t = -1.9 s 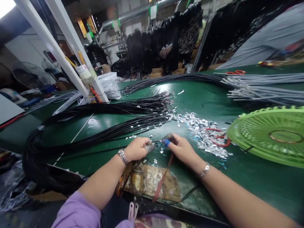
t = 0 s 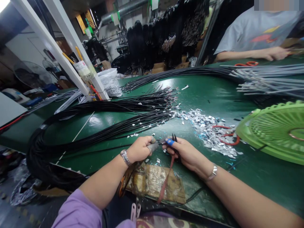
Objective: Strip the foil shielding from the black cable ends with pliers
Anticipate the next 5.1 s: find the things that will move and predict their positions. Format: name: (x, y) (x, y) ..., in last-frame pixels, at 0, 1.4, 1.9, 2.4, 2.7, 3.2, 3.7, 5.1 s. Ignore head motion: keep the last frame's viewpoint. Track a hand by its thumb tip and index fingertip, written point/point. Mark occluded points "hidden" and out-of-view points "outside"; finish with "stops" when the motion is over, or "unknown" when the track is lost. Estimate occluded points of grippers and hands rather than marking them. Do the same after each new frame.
small cutting pliers with red strap: (174, 141) (171, 144) (167, 145) (166, 145) (166, 145) (166, 145) (169, 141) (170, 140)
left hand: (159, 146)/(154, 149) (157, 150)/(154, 153) (158, 141)/(152, 146) (161, 140)/(153, 146) (161, 140)/(152, 146) (162, 142)/(153, 146) (163, 146)/(156, 149) (162, 147)/(156, 149)
right hand: (163, 139)/(164, 145) (158, 143)/(163, 148) (164, 147)/(163, 148) (163, 145)/(166, 150) (163, 146)/(166, 151) (166, 146)/(165, 151) (164, 140)/(164, 145) (162, 141)/(165, 146)

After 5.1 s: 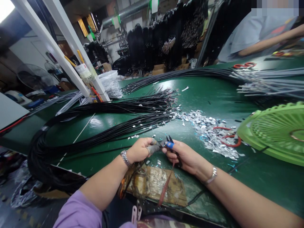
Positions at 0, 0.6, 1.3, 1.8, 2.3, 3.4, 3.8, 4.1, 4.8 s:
small cutting pliers with red strap: (171, 142) (169, 144) (170, 143) (170, 143) (170, 144) (171, 149) (177, 146) (174, 150) (169, 148)
black cable: (160, 146) (160, 148) (160, 148) (160, 148) (159, 147) (158, 146) (158, 152) (160, 156) (148, 147)
left hand: (162, 149)/(157, 151) (160, 150)/(157, 153) (160, 150)/(157, 152) (163, 151)/(157, 152) (159, 148)/(157, 149) (161, 148)/(154, 150) (163, 160)/(154, 160) (162, 160)/(155, 160) (147, 160)/(141, 159)
right hand: (163, 143)/(165, 147) (160, 146)/(165, 149) (162, 145)/(164, 148) (163, 144)/(164, 148) (161, 149)/(163, 149) (162, 151)/(159, 147) (166, 150)/(169, 152) (163, 152)/(166, 158) (162, 148)/(169, 154)

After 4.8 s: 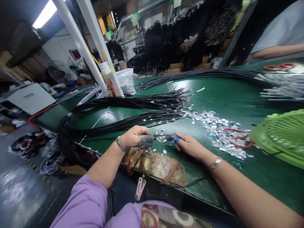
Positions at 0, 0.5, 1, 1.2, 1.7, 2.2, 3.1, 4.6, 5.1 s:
small cutting pliers with red strap: (176, 139) (169, 171) (153, 190) (155, 189) (152, 190) (151, 193) (152, 192) hidden hidden
black cable: (157, 135) (116, 196) (131, 198) (134, 202) (134, 198) (135, 198) (138, 202) hidden hidden
black cable: hidden (134, 142) (134, 142) (134, 142) (134, 142) (134, 142) (134, 142) (134, 142) (127, 140)
left hand: (156, 141)/(150, 143) (114, 198)/(117, 201) (129, 204)/(132, 204) (132, 203)/(136, 204) (132, 199)/(133, 200) (133, 200)/(133, 199) (136, 202)/(137, 205) (116, 142)/(116, 136) (125, 140)/(119, 137)
right hand: (169, 137)/(175, 145) (157, 175)/(165, 179) (144, 185)/(149, 200) (143, 185)/(152, 195) (143, 186)/(148, 198) (142, 181)/(148, 195) (145, 178)/(148, 193) unknown

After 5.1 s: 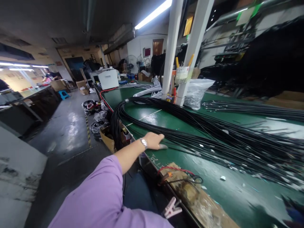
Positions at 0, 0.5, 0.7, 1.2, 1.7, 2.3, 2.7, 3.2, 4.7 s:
small cutting pliers with red strap: hidden outside outside outside (294, 210) (277, 207) (276, 206) (275, 207) (299, 220)
black cable: (176, 149) (275, 192) (268, 179) (272, 188) (274, 183) (271, 183) (270, 184) (270, 185) (274, 191)
left hand: (167, 147)/(161, 140) (257, 193)/(245, 188) (268, 186)/(249, 190) (251, 186)/(239, 189) (272, 189)/(243, 185) (245, 181)/(233, 179) (246, 181)/(235, 180) (266, 189)/(237, 181) (269, 194)/(244, 191)

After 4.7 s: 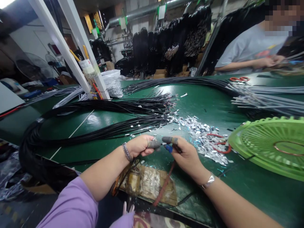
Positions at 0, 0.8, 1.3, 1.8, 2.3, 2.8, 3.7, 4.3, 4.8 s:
small cutting pliers with red strap: (176, 148) (181, 140) (176, 144) (175, 144) (174, 146) (171, 150) (176, 149) (172, 158) (167, 157)
black cable: (161, 144) (163, 142) (162, 143) (162, 145) (162, 148) (162, 155) (162, 152) (157, 146) (157, 151)
left hand: (164, 144)/(157, 150) (165, 142)/(158, 147) (164, 145)/(156, 145) (167, 147)/(157, 148) (163, 149)/(156, 149) (161, 157)/(155, 157) (166, 155)/(156, 155) (158, 150)/(152, 146) (158, 150)/(153, 148)
right hand: (169, 145)/(162, 141) (168, 138)/(172, 141) (162, 143)/(163, 144) (162, 144)/(166, 146) (163, 151)/(167, 148) (163, 155)/(168, 158) (165, 154)/(167, 155) (168, 149)/(160, 156) (164, 155)/(165, 164)

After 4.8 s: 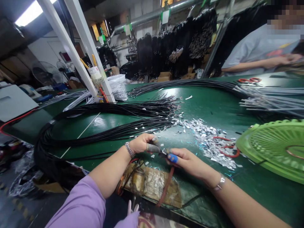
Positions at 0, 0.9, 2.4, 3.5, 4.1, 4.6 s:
small cutting pliers with red strap: (171, 158) (170, 160) (175, 146) stops
black cable: (161, 152) (162, 156) (163, 144) stops
right hand: (168, 156)/(170, 165) (167, 161)/(170, 167) (170, 142)/(170, 151) (164, 149)/(168, 151) (166, 147)/(170, 149) (164, 147)/(168, 151)

